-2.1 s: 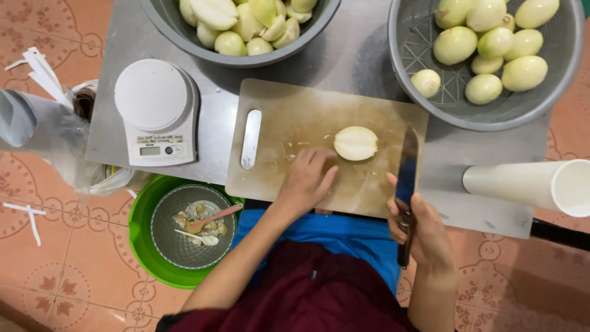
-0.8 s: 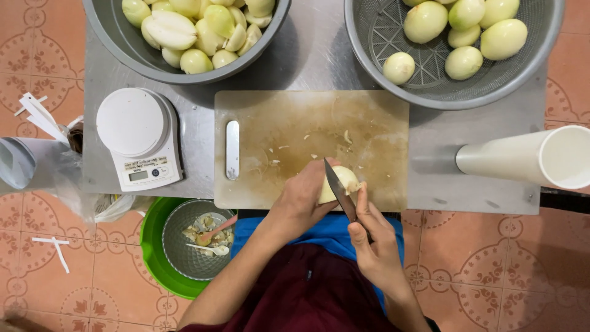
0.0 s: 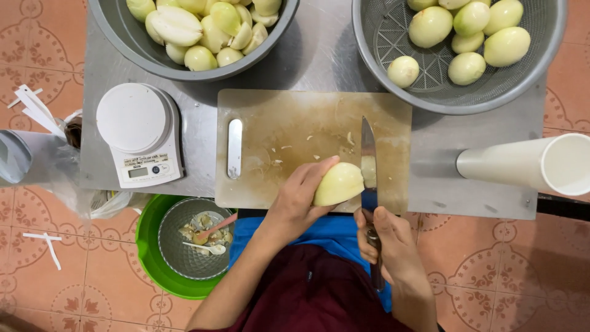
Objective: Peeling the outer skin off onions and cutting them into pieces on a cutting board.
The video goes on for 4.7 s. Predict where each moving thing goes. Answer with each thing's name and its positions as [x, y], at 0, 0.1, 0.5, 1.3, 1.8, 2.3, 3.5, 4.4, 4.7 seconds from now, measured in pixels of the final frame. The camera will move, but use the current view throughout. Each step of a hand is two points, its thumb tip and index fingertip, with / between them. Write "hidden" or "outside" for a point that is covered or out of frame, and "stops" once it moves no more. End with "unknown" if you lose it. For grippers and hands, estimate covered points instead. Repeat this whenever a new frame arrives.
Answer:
kitchen knife: [370, 192] [367, 193] [348, 205] [336, 217] [329, 188] [336, 189] [332, 170] [192, 246] [311, 209]
large onion half: [339, 184] [338, 178] [315, 176] [316, 188] [305, 189] [299, 187] [225, 102] [211, 22] [211, 22]
left hand: [336, 199]/[334, 160] [335, 193]/[332, 156] [320, 188]/[315, 146] [321, 184]/[327, 172] [310, 180]/[311, 165] [298, 172]/[299, 157] [214, 103]/[212, 94] [204, 296]/[208, 293] [245, 248]/[251, 247]
right hand: [378, 207]/[359, 231] [376, 209]/[355, 231] [363, 231]/[360, 186] [354, 234]/[347, 191] [333, 211]/[340, 177] [346, 197]/[329, 217] [337, 193]/[340, 174] [202, 255]/[194, 228] [317, 221]/[315, 226]

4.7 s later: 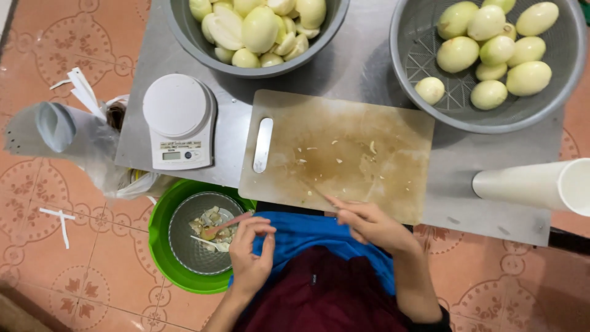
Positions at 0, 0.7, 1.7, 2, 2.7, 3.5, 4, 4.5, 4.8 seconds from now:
kitchen knife: [334, 202] [443, 220] [362, 176] [361, 175] [354, 176] [342, 157] [333, 146] [338, 153] [334, 148]
small peeled onion: [429, 90] hidden [338, 157] [337, 154] [336, 154] [333, 149] [331, 144] stops
left hand: [269, 231]/[274, 231] [434, 92]/[440, 81] [333, 166]/[324, 138] [337, 161]/[334, 144] [339, 158]/[335, 146] [331, 145]/[329, 138] [326, 139]/[321, 135] [369, 111]/[370, 89] [363, 108]/[364, 88]
right hand: [339, 213]/[336, 219] [447, 220]/[434, 222] [366, 208]/[364, 186] [363, 204]/[364, 208] [358, 203]/[363, 215] [339, 183]/[342, 187] [334, 163]/[339, 169] [335, 167]/[345, 166] [334, 164]/[340, 166]

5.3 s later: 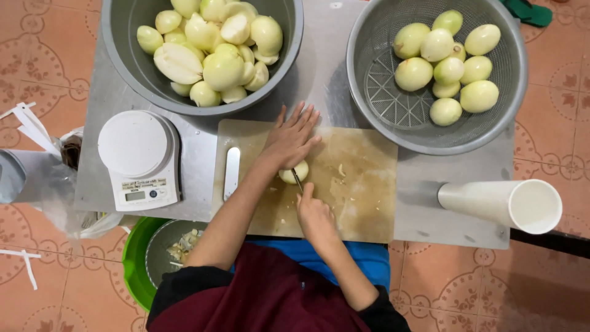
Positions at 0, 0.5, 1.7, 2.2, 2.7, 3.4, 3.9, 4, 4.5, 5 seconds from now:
kitchen knife: [297, 178] [342, 185] [375, 189] [306, 203] [294, 211] [292, 202] [288, 206] [287, 208] [268, 210] [268, 203]
large peeled onion: [414, 74] [414, 74] [372, 139] [275, 194] [277, 195] [277, 192] [272, 197] stops
left hand: [323, 137]/[318, 114] [316, 120]/[312, 98] [387, 163]/[375, 117] [284, 210]/[262, 192] [279, 214]/[264, 194] [277, 207]/[262, 193] [308, 169]/[306, 143] [310, 169]/[311, 138] [282, 166]/[284, 136] [276, 155]/[278, 132]
right hand: [297, 197]/[305, 197] [351, 205]/[349, 198] [370, 216]/[376, 211] [319, 242]/[319, 228] [307, 251]/[314, 245] [298, 242]/[313, 232] [294, 235]/[307, 235] [292, 236]/[306, 238] [277, 235]/[291, 235] [278, 220]/[292, 217]

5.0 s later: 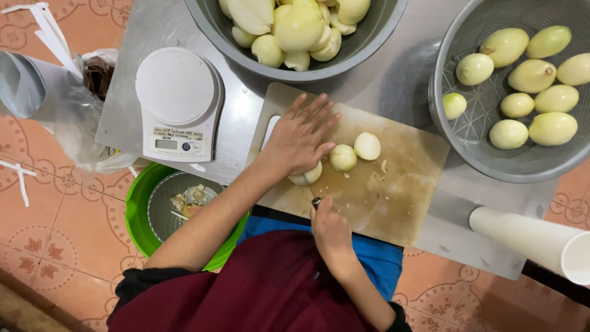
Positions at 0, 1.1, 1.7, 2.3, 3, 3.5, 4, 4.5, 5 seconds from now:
kitchen knife: [310, 188] [305, 170] [323, 192] [323, 189] [333, 190] [350, 170] [479, 227] [478, 221] [476, 212]
large peeled onion: [306, 172] [306, 172] [306, 172] [306, 172] [306, 172] [329, 168] [327, 156] [324, 143] [324, 143]
onion half: hidden hidden hidden hidden [359, 177] [359, 177] [384, 168] [367, 156] [367, 156]
small greenish onion: [453, 105] [453, 105] [453, 105] [453, 105] [453, 105] [453, 105] [453, 105] [423, 140] [377, 196]
left hand: [338, 144]/[341, 117] [325, 125]/[329, 104] [342, 154]/[341, 130] [341, 146]/[348, 127] [322, 135]/[319, 113] [339, 190]/[331, 151] [390, 159]/[398, 125] [448, 114]/[462, 107] [366, 213]/[391, 188]
right hand: [312, 206]/[326, 206] [309, 194]/[323, 192] [327, 217]/[339, 216] [329, 217]/[345, 204] [331, 207]/[348, 206] [349, 202]/[359, 204] [455, 243]/[440, 248] [452, 235]/[443, 240] [458, 236]/[443, 232]

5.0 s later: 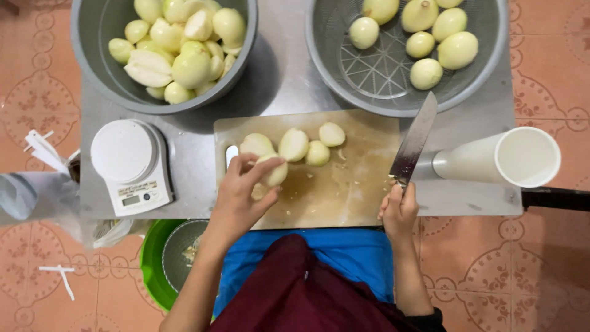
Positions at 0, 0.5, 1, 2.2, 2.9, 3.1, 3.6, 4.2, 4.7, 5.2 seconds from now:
kitchen knife: [408, 155] [283, 201] [285, 204] [281, 211] [282, 207] [281, 205] [278, 202] [262, 201] [264, 188] [373, 158]
small greenish onion: [271, 171] [256, 193] [253, 193] hidden hidden hidden [246, 189] [236, 191] [244, 189] [260, 163]
left hand: [275, 190]/[281, 159] [263, 206]/[246, 187] [259, 203]/[246, 192] [281, 164]/[277, 134] [280, 161]/[275, 131] [275, 160]/[272, 131] [226, 179]/[225, 168] [246, 201]/[228, 191] [252, 197]/[234, 185] [270, 176]/[249, 162]
right hand: [400, 184]/[389, 187] [296, 225]/[303, 225] [301, 229]/[317, 228] [297, 229]/[313, 230] [297, 227]/[315, 225] [299, 227]/[316, 222] [292, 222]/[307, 222] [279, 221]/[292, 220] [279, 212]/[296, 207] [369, 186]/[362, 193]

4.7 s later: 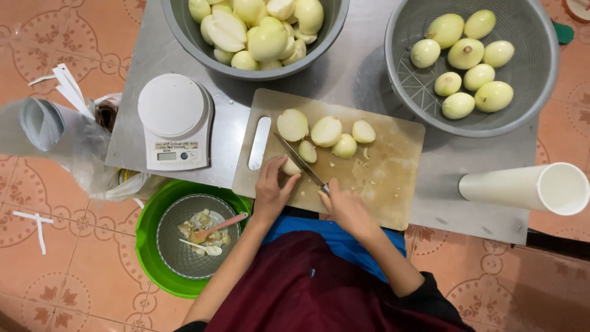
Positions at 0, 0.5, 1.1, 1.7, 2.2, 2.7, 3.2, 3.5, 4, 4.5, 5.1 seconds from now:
kitchen knife: [307, 170] [422, 161] [449, 174] [447, 174] [414, 168] [407, 188] [397, 190] [393, 189] [392, 178] [384, 166] [382, 186]
small greenish onion: [291, 165] [307, 146] [290, 147] stops
oval peeled onion: [457, 105] [457, 105] [468, 100] [463, 92] [370, 163] [385, 166] [386, 163] [385, 161] [386, 156] [381, 150] [391, 158]
left hand: [298, 174]/[285, 159] [315, 160]/[300, 142] [466, 112]/[465, 93] [468, 112]/[481, 67] [382, 179]/[370, 147] [386, 178]/[386, 158] [391, 173]/[385, 161] [389, 169]/[385, 158] [391, 158]/[384, 154] [384, 151]/[380, 146] [398, 148]/[395, 145]
right hand: [318, 195]/[332, 194] [413, 186]/[403, 192] [431, 191]/[417, 189] [428, 188]/[418, 189] [412, 197]/[405, 191] [407, 218]/[401, 212] [398, 219]/[395, 222] [392, 216]/[392, 230] [385, 204]/[388, 218] [377, 189]/[387, 193] [375, 207]/[389, 216]

